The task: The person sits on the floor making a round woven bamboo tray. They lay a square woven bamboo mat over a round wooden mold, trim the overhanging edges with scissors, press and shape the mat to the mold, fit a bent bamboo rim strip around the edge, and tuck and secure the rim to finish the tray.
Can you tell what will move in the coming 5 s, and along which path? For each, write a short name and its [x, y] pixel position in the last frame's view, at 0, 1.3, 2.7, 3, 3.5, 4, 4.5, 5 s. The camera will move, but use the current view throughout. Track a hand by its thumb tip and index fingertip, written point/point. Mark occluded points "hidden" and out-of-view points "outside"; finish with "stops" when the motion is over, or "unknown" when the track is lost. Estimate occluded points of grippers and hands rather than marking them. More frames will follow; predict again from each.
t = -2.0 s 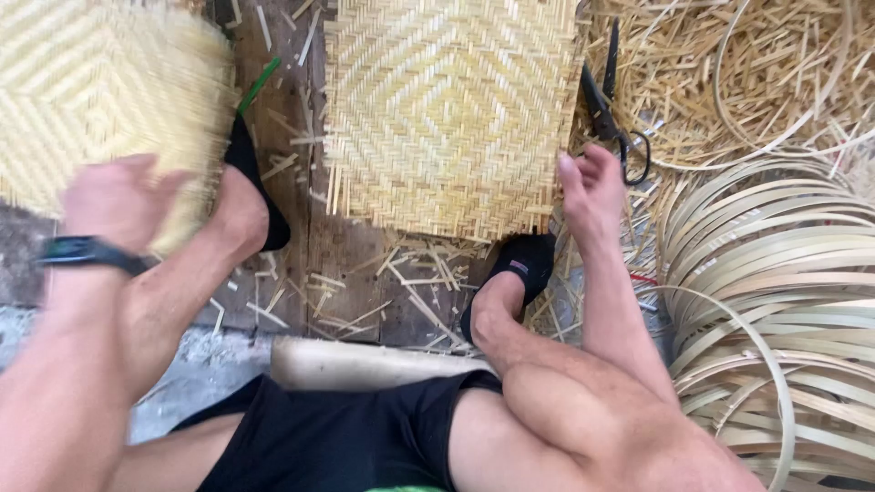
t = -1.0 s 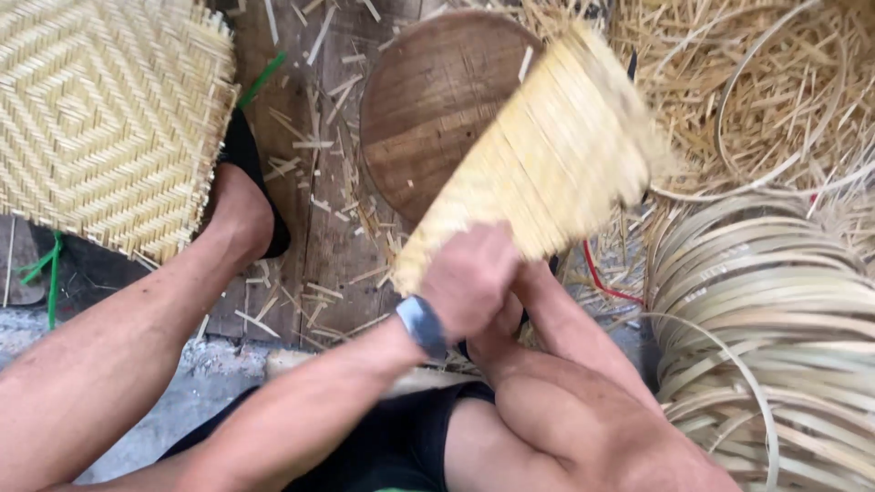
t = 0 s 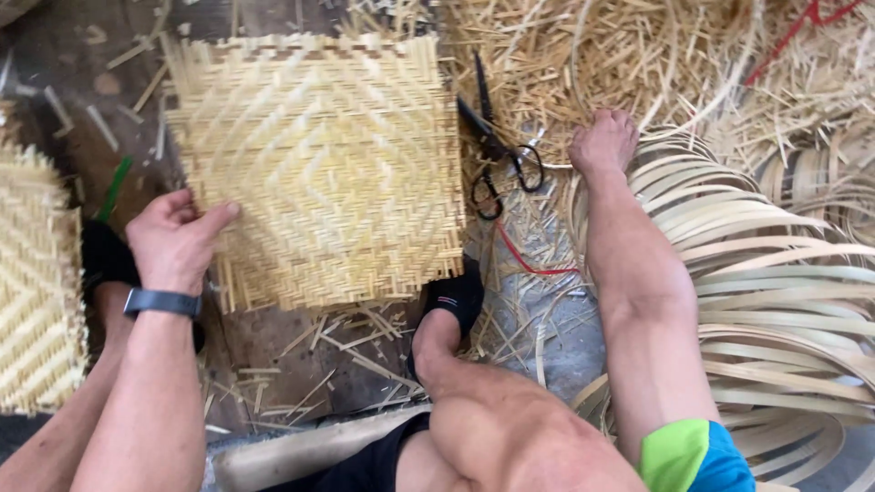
woven bamboo mat for tray: [321, 167] [329, 157] [329, 157] [329, 157] [329, 157] [332, 158] [338, 186] [347, 170]
bamboo rim hoop: [629, 48] [291, 203] [316, 185] [315, 184] [318, 169] [320, 155] [324, 175] [338, 164]
left hand: [235, 209]/[204, 193] [137, 152]/[165, 192] [220, 173]/[205, 164] [225, 181]/[213, 168] unknown
right hand: [584, 127]/[606, 114] [494, 52]/[483, 102] [443, 140]/[443, 126] [444, 146]/[440, 129] [356, 211]/[360, 154] [325, 178]/[322, 136] [383, 64]/[395, 87] [423, 89]/[422, 136]

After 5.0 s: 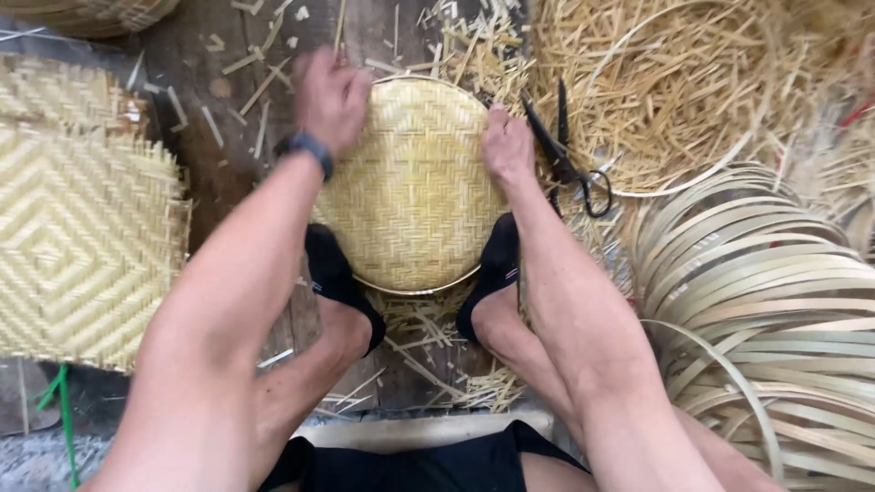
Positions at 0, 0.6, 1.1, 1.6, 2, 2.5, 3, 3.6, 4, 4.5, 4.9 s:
woven bamboo mat for tray: [414, 184] [419, 174] [410, 148] [403, 176] [436, 61] [424, 98] [414, 103] [405, 102] [424, 107] [431, 109] [433, 109]
round wooden mold: hidden hidden hidden hidden [437, 176] [424, 198] [417, 199] [403, 198] [421, 203] [425, 202] [428, 204]
bamboo rim hoop: [414, 186] [420, 179] [410, 149] [403, 178] hidden hidden hidden hidden hidden hidden hidden
large black scissors: [563, 164] [563, 164] [563, 164] [563, 164] [563, 164] [563, 164] [569, 159] [560, 225] [540, 212] [543, 189] [579, 208]
left hand: [370, 72]/[360, 95] [321, 84]/[321, 126] [299, 125]/[279, 126] [265, 149]/[286, 155] [317, 140]/[332, 136] [395, 221]/[332, 178] [385, 218]/[359, 157] [462, 226]/[439, 161] [484, 233]/[471, 168] [485, 234]/[471, 166] [489, 232]/[465, 169]
right hand: [499, 107]/[490, 153] [365, 280]/[355, 234] [528, 159]/[542, 144] [535, 147]/[500, 158] [555, 149]/[526, 150] [430, 179]/[429, 112] [558, 181]/[579, 167] [542, 254]/[565, 254] [533, 237]/[565, 250] [551, 216]/[578, 227] [567, 220]/[575, 232]

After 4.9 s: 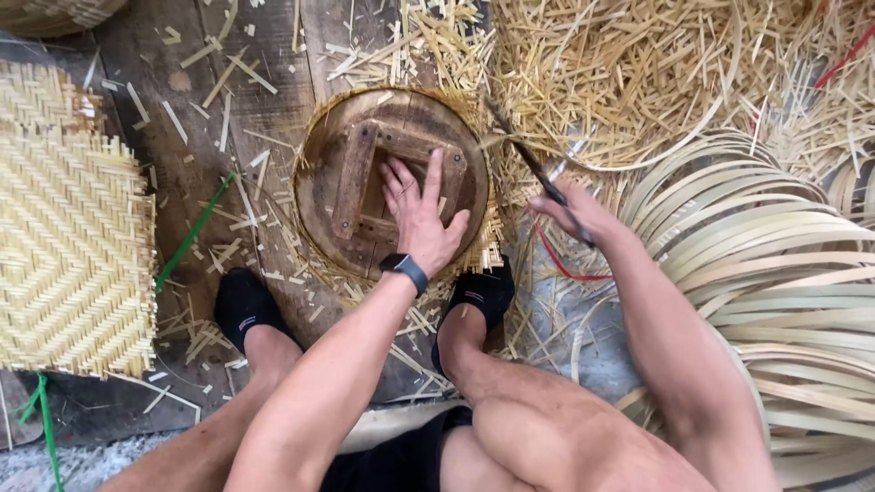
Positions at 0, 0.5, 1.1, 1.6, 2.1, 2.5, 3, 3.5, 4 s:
large black scissors: [547, 184] [546, 178] [500, 160] [489, 140] [484, 137] [487, 141] [482, 135] [478, 128] [487, 140]
left hand: [459, 212]/[430, 150] [512, 137]/[524, 132] [440, 221]/[421, 160] [438, 238]/[435, 171] [412, 256]/[437, 200] [466, 222]/[413, 162] [446, 256]/[426, 180] [421, 270]/[434, 199] [457, 204]/[391, 139]
right hand: [537, 198]/[546, 210] [550, 231]/[496, 238] [518, 196]/[544, 182] [523, 168]/[544, 162] [517, 169]/[540, 159] [509, 173]/[539, 161] [517, 165]/[539, 162] [512, 165]/[543, 154] [503, 163]/[537, 155]

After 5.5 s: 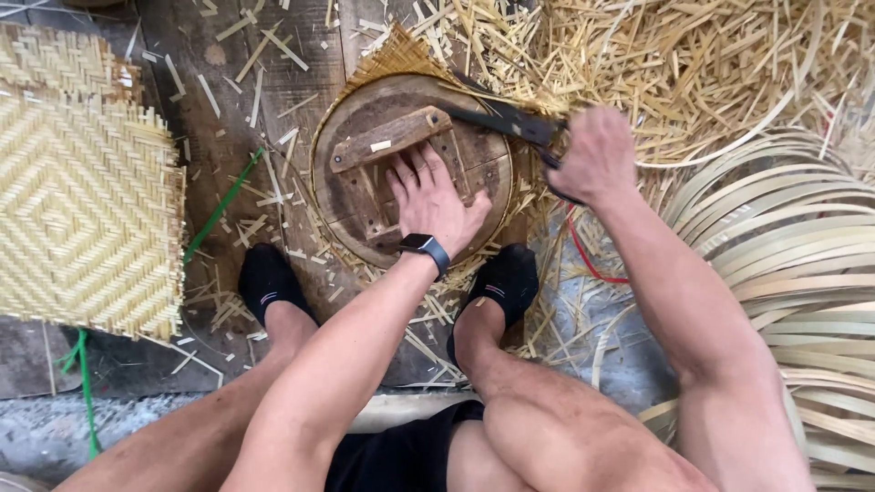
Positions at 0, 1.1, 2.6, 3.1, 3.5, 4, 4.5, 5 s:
woven bamboo mat for tray: [403, 66] [416, 76] [417, 87] [414, 86] [411, 86] [408, 86] [411, 69] [412, 36]
round wooden mold: [412, 171] [417, 171] [413, 178] [416, 179] [415, 176] [407, 181] [421, 165] [424, 141]
bamboo rim hoop: hidden hidden [413, 178] [409, 175] [407, 173] [407, 181] [421, 165] [424, 141]
large black scissors: [526, 126] [512, 110] [589, 132] [578, 135] stops
left hand: [480, 197]/[418, 143] [433, 247]/[449, 176] [466, 229]/[456, 152] [491, 112]/[481, 104] [487, 103]/[470, 98] [356, 105]/[350, 99] [327, 187]/[324, 188] [371, 217]/[365, 217]
right hand: [553, 157]/[582, 142] [547, 148]/[575, 140] [605, 171]/[624, 173] [498, 201]/[502, 205] [499, 194]/[504, 201] [488, 222]/[496, 215] [500, 205]/[512, 192] [494, 206]/[502, 200]

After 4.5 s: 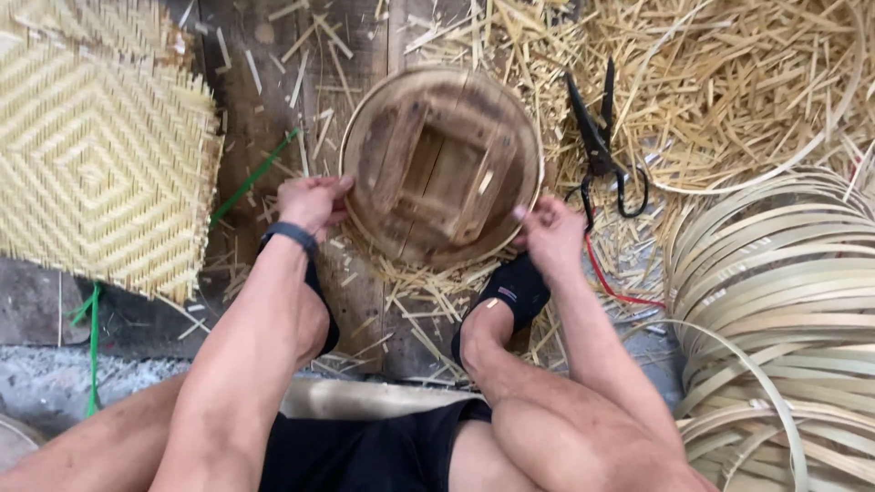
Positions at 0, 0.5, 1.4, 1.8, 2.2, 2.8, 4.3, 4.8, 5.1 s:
woven bamboo mat for tray: [442, 71] [446, 40] [480, 157] [422, 180] hidden hidden hidden hidden hidden
round wooden mold: [442, 167] [446, 143] [527, 172] [598, 180] [629, 174] [428, 155] hidden hidden hidden
bamboo rim hoop: [442, 167] [446, 143] [503, 148] [423, 180] hidden hidden hidden hidden hidden
diamond-pattern square bamboo mat: [96, 171] [96, 171] [96, 171] [96, 171] [96, 171] [96, 171] [416, 128] [433, 142] [441, 141]
left hand: [346, 179]/[343, 181] [386, 213]/[379, 213] [424, 230]/[409, 133] [346, 200]/[346, 213] [427, 65]/[427, 70] [283, 167]/[225, 134] [309, 159]/[292, 157] [452, 261]/[458, 224] [438, 221]/[434, 221]
right hand: [516, 213]/[529, 201] [510, 213]/[518, 208] [527, 192]/[525, 173] [661, 212]/[633, 197] [676, 222]/[650, 191] [515, 180]/[510, 167] [541, 188]/[532, 190] [563, 187]/[533, 174] [569, 185]/[542, 173]

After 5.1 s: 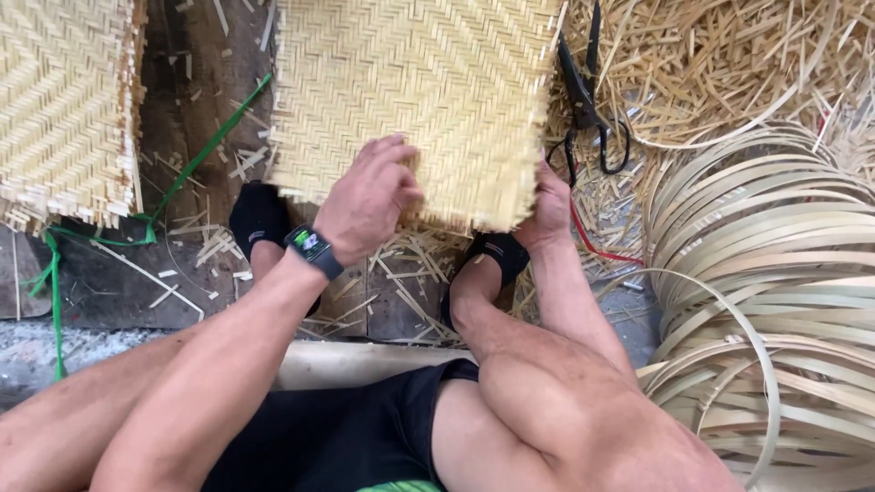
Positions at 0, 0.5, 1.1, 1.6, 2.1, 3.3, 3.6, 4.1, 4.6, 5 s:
diamond-pattern square bamboo mat: [413, 96] [32, 73] [21, 128] [21, 128] [21, 128] hidden hidden hidden hidden hidden
fine-weave square bamboo mat: hidden [413, 125] [414, 111] [403, 98] [387, 106] [392, 121] [380, 124] stops
bamboo rim hoop: [718, 52] [718, 52] [718, 52] [718, 52] [718, 52] [747, 6] [748, 14] outside [481, 138] [466, 160]
left hand: [411, 184]/[407, 186] [283, 205]/[297, 205] [280, 127]/[243, 102] [330, 140]/[320, 134] [306, 130]/[295, 125] [301, 134]/[253, 102] [300, 132]/[221, 95] [278, 14]/[294, 13] [318, 21]/[355, 72] [317, 56]/[340, 106]
right hand: [541, 151]/[515, 139] [535, 157]/[521, 168] [523, 158]/[541, 146] [412, 173]/[410, 121] [407, 176]/[407, 123] [682, 143]/[680, 133] [673, 131]/[679, 114] [703, 15]/[699, 26] unknown

